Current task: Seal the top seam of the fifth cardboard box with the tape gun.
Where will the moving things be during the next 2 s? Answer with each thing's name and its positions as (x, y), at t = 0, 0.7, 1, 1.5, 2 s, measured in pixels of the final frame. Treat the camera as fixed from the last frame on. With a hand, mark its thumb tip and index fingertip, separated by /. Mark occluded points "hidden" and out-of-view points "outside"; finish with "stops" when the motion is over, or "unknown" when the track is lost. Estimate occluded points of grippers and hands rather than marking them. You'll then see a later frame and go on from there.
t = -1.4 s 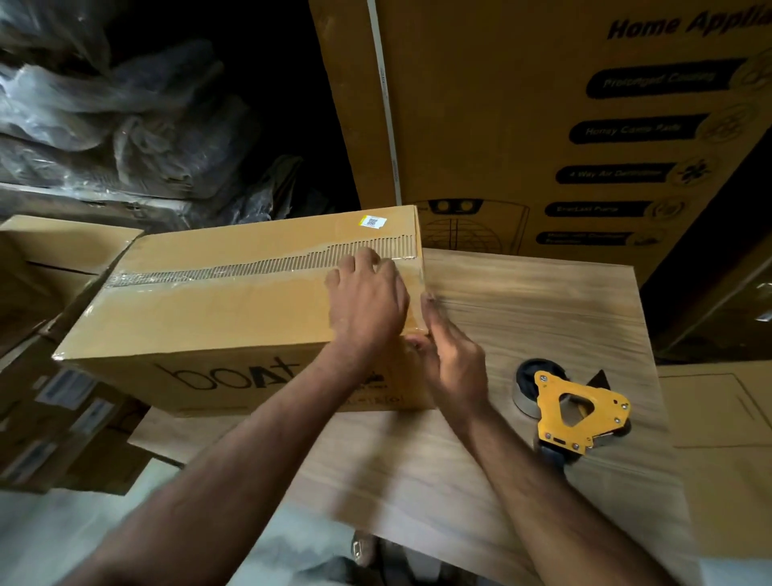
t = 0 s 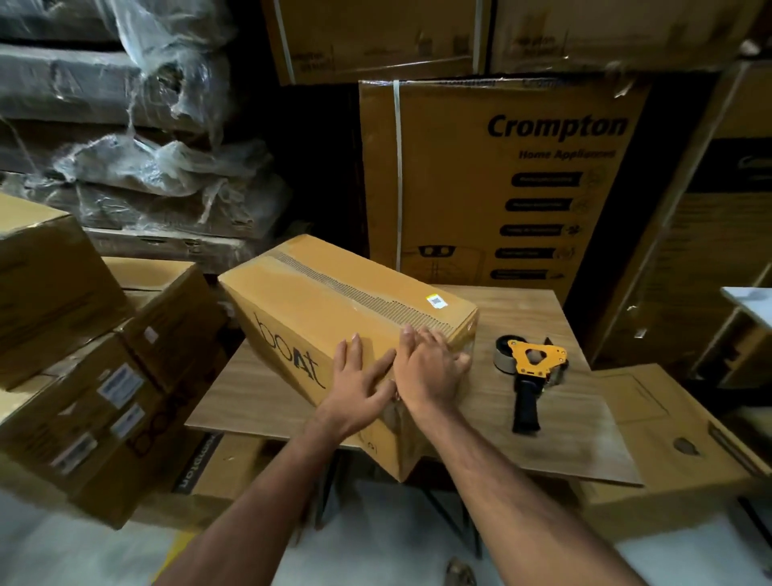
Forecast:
boAt cardboard box: (350, 332) (336, 332) (337, 329) stops
yellow and black tape gun: (530, 370) (530, 370) (530, 370) (530, 367) (503, 369)
left hand: (397, 378)/(393, 348) (332, 394)/(309, 345) (329, 386)/(306, 341) (489, 420)/(485, 395) (475, 410)/(465, 393)
right hand: (409, 325)/(412, 333) (366, 373)/(375, 350) (362, 373)/(371, 345) (499, 403)/(510, 389) (498, 408)/(512, 390)

